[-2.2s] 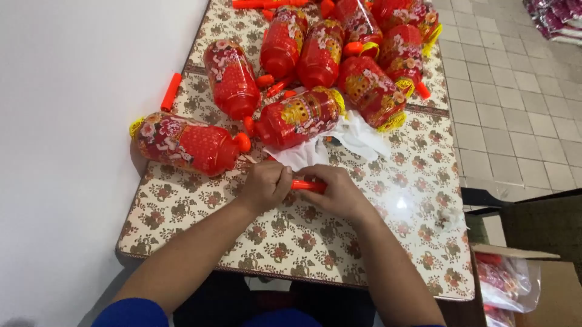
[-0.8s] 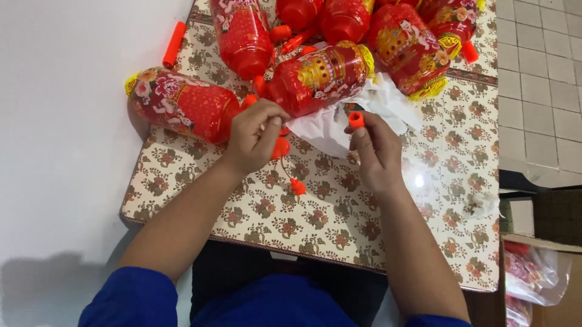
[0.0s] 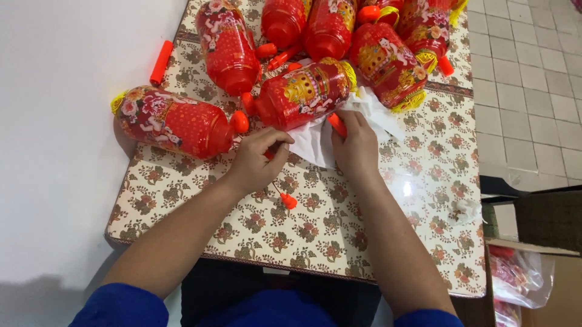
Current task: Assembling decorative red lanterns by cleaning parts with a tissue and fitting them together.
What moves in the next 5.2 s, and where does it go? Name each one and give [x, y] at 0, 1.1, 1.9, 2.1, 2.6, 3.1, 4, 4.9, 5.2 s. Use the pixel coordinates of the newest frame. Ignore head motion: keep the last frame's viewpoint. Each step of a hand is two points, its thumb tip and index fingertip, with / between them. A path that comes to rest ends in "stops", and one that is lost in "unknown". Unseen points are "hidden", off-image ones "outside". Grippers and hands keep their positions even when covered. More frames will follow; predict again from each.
red handle tube: [338, 125] [326, 162] [299, 174] [291, 159] [298, 166] [303, 162] [300, 153] [303, 157] [312, 164]
black and orange battery: hidden [290, 161] [275, 155] [270, 131] [285, 153] hidden hidden hidden [276, 127]
red plastic ornament on wire: [270, 154] hidden hidden hidden [251, 148] stops
left hand: [286, 143]/[293, 144] [308, 169]/[309, 142] [282, 163]/[290, 157] [263, 126]/[296, 122] [292, 156]/[312, 152] [292, 154]/[314, 152] [287, 144]/[310, 143] [293, 153]/[308, 145] [274, 131]/[289, 129]
right hand: [335, 126]/[334, 112] [300, 167]/[318, 129] [299, 182]/[287, 168] [307, 162]/[277, 142] [308, 169]/[284, 148] [308, 166]/[284, 158] [321, 149]/[285, 156] [317, 145]/[285, 160] [327, 156]/[304, 169]

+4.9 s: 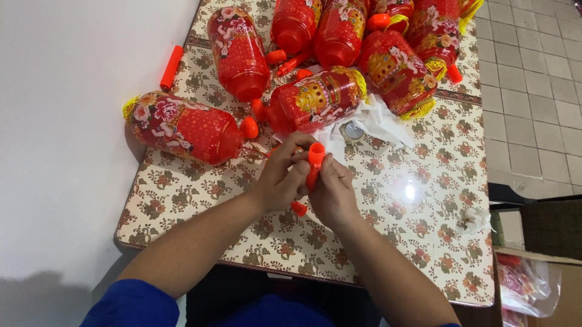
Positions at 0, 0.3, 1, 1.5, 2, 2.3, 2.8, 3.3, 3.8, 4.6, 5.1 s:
red handle tube: [315, 165] [323, 172] [316, 172] [318, 173] [326, 165] [337, 156] [338, 157] [334, 171] [335, 171] [333, 176] [329, 179]
red handle cap on wire: [298, 208] [298, 208] [298, 208] [298, 208] [298, 208] [303, 210] [303, 158] [304, 163] [308, 165] [306, 171] [303, 173]
black and orange battery: hidden [289, 136] [308, 155] [314, 157] hidden hidden hidden hidden hidden hidden hidden
left hand: [305, 162]/[320, 153] [287, 140]/[302, 138] [312, 158]/[316, 143] [322, 164]/[330, 150] [299, 154]/[304, 156] [297, 211]/[310, 202] [308, 173]/[317, 152] [313, 178]/[313, 159] [313, 176]/[312, 163] [310, 179]/[307, 173] [308, 183]/[307, 175]
right hand: [330, 154]/[297, 169] [339, 164]/[314, 177] [313, 177]/[299, 177] [319, 176]/[301, 173] [337, 163]/[310, 154] [332, 165]/[321, 149] [339, 164]/[321, 156] [319, 176]/[324, 160] [317, 174]/[321, 159] [319, 176]/[320, 170] [316, 192]/[322, 175]

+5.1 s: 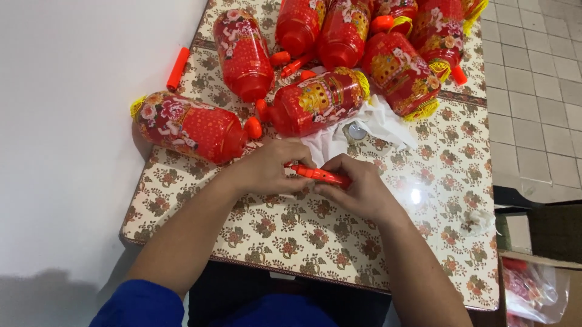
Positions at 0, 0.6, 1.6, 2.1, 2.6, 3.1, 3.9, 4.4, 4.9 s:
red lantern with yellow tassel: [191, 127] [191, 127] [191, 127] [191, 127] [192, 141] [193, 180] [206, 187] [208, 195] [239, 198]
red handle tube: [331, 178] [333, 175] [335, 177] [345, 178] [354, 171] [343, 161] [302, 196] [315, 182] [332, 213]
red handle cap on wire: [306, 172] [307, 170] [309, 173] [316, 174] [331, 165] [324, 149] [288, 183] [293, 178] [312, 211]
red plastic ornament on wire: hidden hidden hidden [282, 162] [291, 162] [278, 159] [271, 176] [269, 181] [302, 198]
red handle tube with cap: hidden hidden hidden hidden hidden [296, 184] [302, 169] [306, 161] [318, 167]
left hand: [310, 181]/[309, 173] [313, 178]/[311, 173] [312, 183]/[313, 176] [281, 177]/[290, 158] [220, 176]/[233, 120] [222, 222]/[230, 143] [230, 230]/[238, 147] [223, 234]/[245, 155] [242, 221]/[266, 137]
right hand: [318, 190]/[324, 173] [319, 174]/[316, 175] [320, 179]/[324, 174] [329, 178]/[330, 175] [346, 168]/[344, 171] [338, 159]/[332, 156] [294, 213]/[304, 193] [326, 169]/[323, 151] [304, 225]/[297, 210]

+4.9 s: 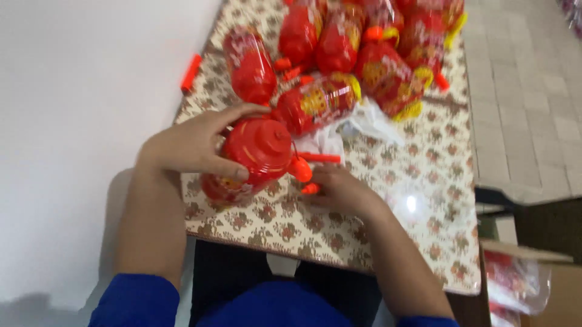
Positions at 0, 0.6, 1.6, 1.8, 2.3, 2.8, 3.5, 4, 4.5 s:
red lantern with yellow tassel: [247, 160] [278, 134] [285, 127] [287, 121] [287, 118] [251, 110] [211, 126] [203, 102] [203, 102]
red handle tube: [327, 190] [328, 139] [330, 142] [330, 143] [332, 143] [342, 144] [325, 171] [323, 176] [327, 170]
red handle cap on wire: [310, 189] [335, 108] [333, 118] [333, 118] [336, 118] [336, 122] [302, 165] [305, 174] hidden
red plastic ornament on wire: [301, 169] [330, 62] [334, 76] [335, 77] [336, 78] [320, 76] [295, 149] hidden hidden
left hand: [250, 178]/[271, 114] [253, 93]/[277, 82] [258, 91]/[288, 98] [263, 83]/[294, 92] [264, 86]/[294, 93] [256, 100]/[271, 91] [288, 162]/[297, 132] [319, 179]/[323, 161] [317, 162]/[301, 161]
right hand: [303, 200]/[296, 187] [332, 127]/[321, 111] [337, 139]/[322, 131] [339, 139]/[322, 133] [340, 136]/[323, 131] [347, 136]/[331, 134] [313, 173]/[304, 171] [309, 179]/[308, 181] [317, 165]/[307, 169]

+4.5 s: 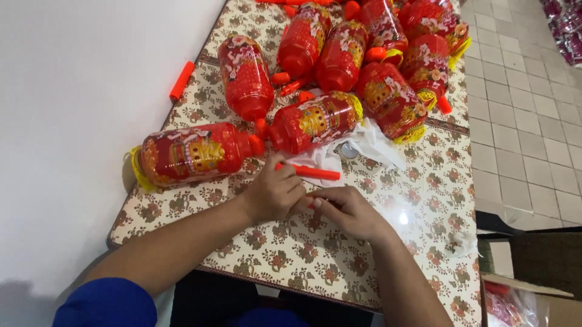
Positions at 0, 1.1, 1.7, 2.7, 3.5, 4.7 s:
red handle tube: [324, 206] [319, 201] [325, 201] [319, 200] [330, 191] [326, 185]
red handle cap on wire: hidden hidden hidden hidden [293, 198] [288, 233]
left hand: [313, 197]/[296, 194] [306, 183]/[294, 191] [308, 189]/[296, 193] [307, 185]/[297, 190] [304, 182]/[296, 189] [302, 174]/[311, 191]
right hand: [313, 201]/[302, 204] [310, 207]/[306, 194] [309, 207]/[309, 193] [310, 198]/[305, 195] [320, 193]/[318, 181] [324, 192]/[342, 161]

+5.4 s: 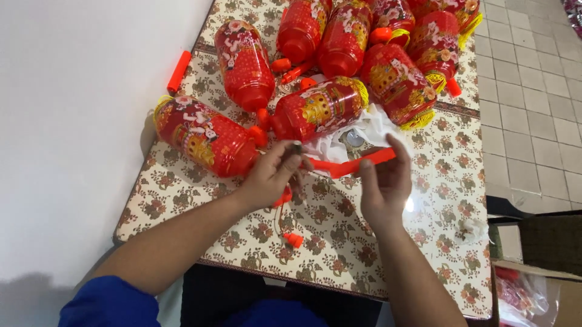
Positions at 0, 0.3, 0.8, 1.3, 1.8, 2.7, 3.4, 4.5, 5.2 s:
red handle tube: [364, 162] [342, 168] [364, 165] [351, 172] [344, 176] [365, 155] [361, 153] [343, 163] [438, 212]
red handle cap on wire: [294, 240] [294, 240] [294, 240] [294, 240] [294, 240] [311, 200] [315, 151] [306, 147] [323, 163]
black and orange battery: [296, 149] [279, 137] [290, 151] [307, 159] [315, 165] [343, 142] hidden [397, 184] [411, 215]
red plastic ornament on wire: [283, 195] [283, 195] [283, 195] [283, 195] [283, 195] [283, 195] [279, 122] hidden hidden
left hand: [298, 156]/[309, 150] [286, 148]/[290, 140] [299, 157]/[303, 145] [309, 162]/[316, 150] [316, 169]/[319, 152] [311, 214]/[317, 206] [317, 178]/[323, 167] [299, 158]/[311, 150] [310, 173]/[322, 164]
right hand: [364, 164]/[387, 139] [343, 166]/[358, 138] [355, 168]/[348, 157] [340, 168]/[333, 157] [322, 171]/[322, 160] [348, 150]/[350, 142] [348, 148]/[350, 140] [359, 163]/[362, 161] [407, 200]/[415, 194]

